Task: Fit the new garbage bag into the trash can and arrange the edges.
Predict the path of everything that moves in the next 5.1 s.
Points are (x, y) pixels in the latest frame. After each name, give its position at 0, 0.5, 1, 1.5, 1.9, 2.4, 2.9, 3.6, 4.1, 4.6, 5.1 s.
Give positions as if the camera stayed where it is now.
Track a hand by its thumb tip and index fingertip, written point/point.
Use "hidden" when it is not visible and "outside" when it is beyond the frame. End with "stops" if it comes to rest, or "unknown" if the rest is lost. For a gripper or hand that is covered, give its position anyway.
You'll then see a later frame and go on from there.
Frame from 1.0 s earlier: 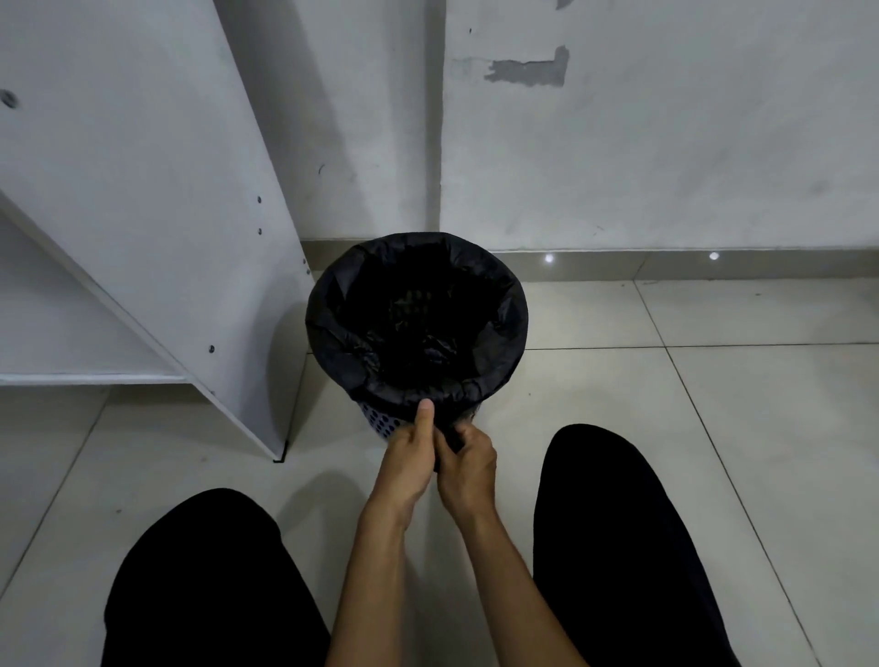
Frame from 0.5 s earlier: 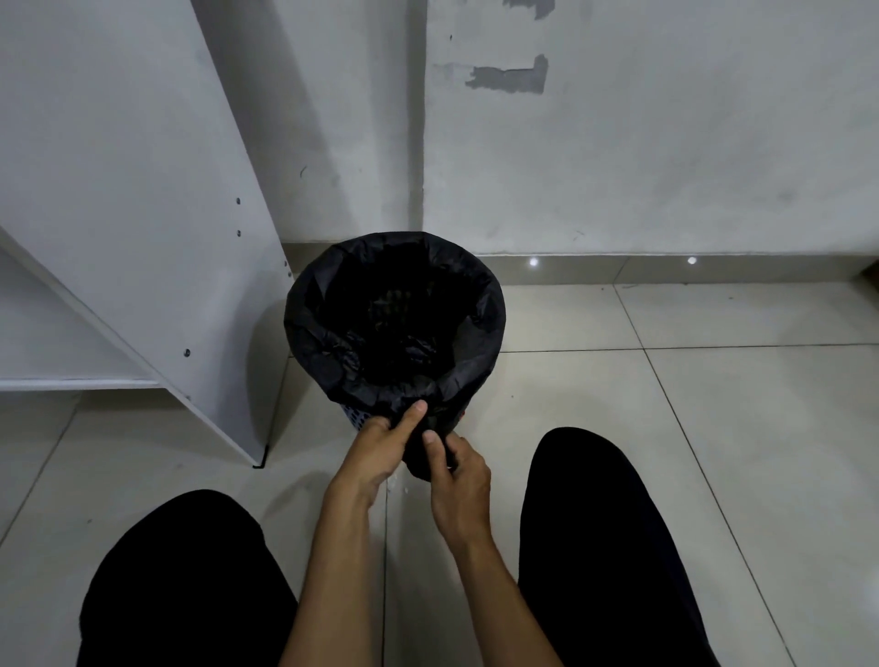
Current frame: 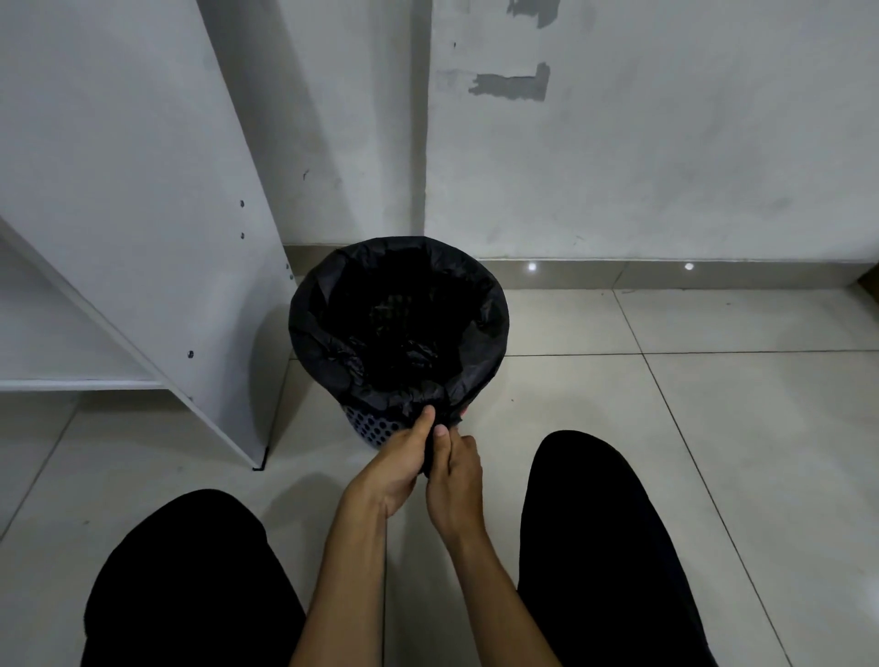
black garbage bag: (398, 329) (397, 327) (397, 330) (394, 329) (394, 326) (392, 325) (385, 322) (386, 319) (385, 316) (392, 312) (397, 310)
left hand: (434, 410)/(458, 431) (431, 408)/(457, 427) (431, 413)/(443, 417) (420, 422)/(429, 417) (408, 407)/(425, 409) (399, 390)/(408, 397) (383, 406)/(389, 398) (353, 368)/(373, 387) (373, 379)/(386, 379) (364, 392)/(375, 397) (393, 375)/(407, 394)
right hand: (443, 425)/(424, 435) (449, 429)/(436, 436) (456, 406)/(428, 432) (449, 402)/(441, 409) (430, 376)/(433, 393) (429, 384)/(433, 384) (412, 384)/(418, 391) (421, 379)/(420, 386) (409, 370)/(418, 373) (421, 370)/(421, 372) (416, 370)/(409, 382)

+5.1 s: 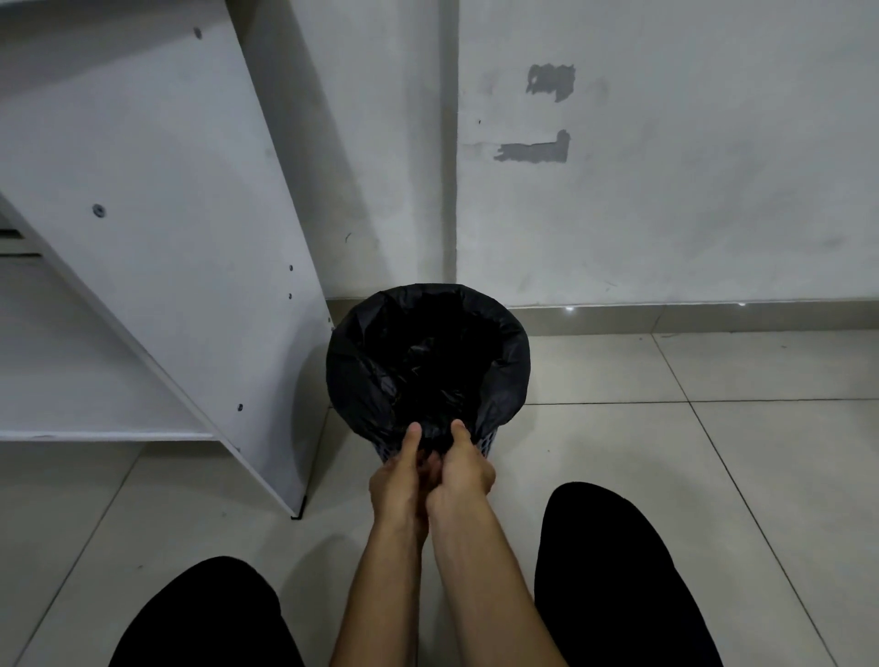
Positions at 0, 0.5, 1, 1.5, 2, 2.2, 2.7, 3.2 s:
left hand: (423, 428)/(437, 446) (427, 429)/(437, 434) (393, 408)/(409, 434) (405, 377)/(398, 363) (389, 404)/(381, 398) (412, 391)/(388, 404) (382, 401)/(376, 378) (365, 403)/(342, 396)
right hand: (446, 423)/(439, 435) (436, 416)/(435, 424) (448, 426)/(452, 425) (473, 392)/(495, 370) (459, 402)/(483, 393) (454, 400)/(480, 399) (451, 391)/(479, 382) (503, 402)/(503, 407)

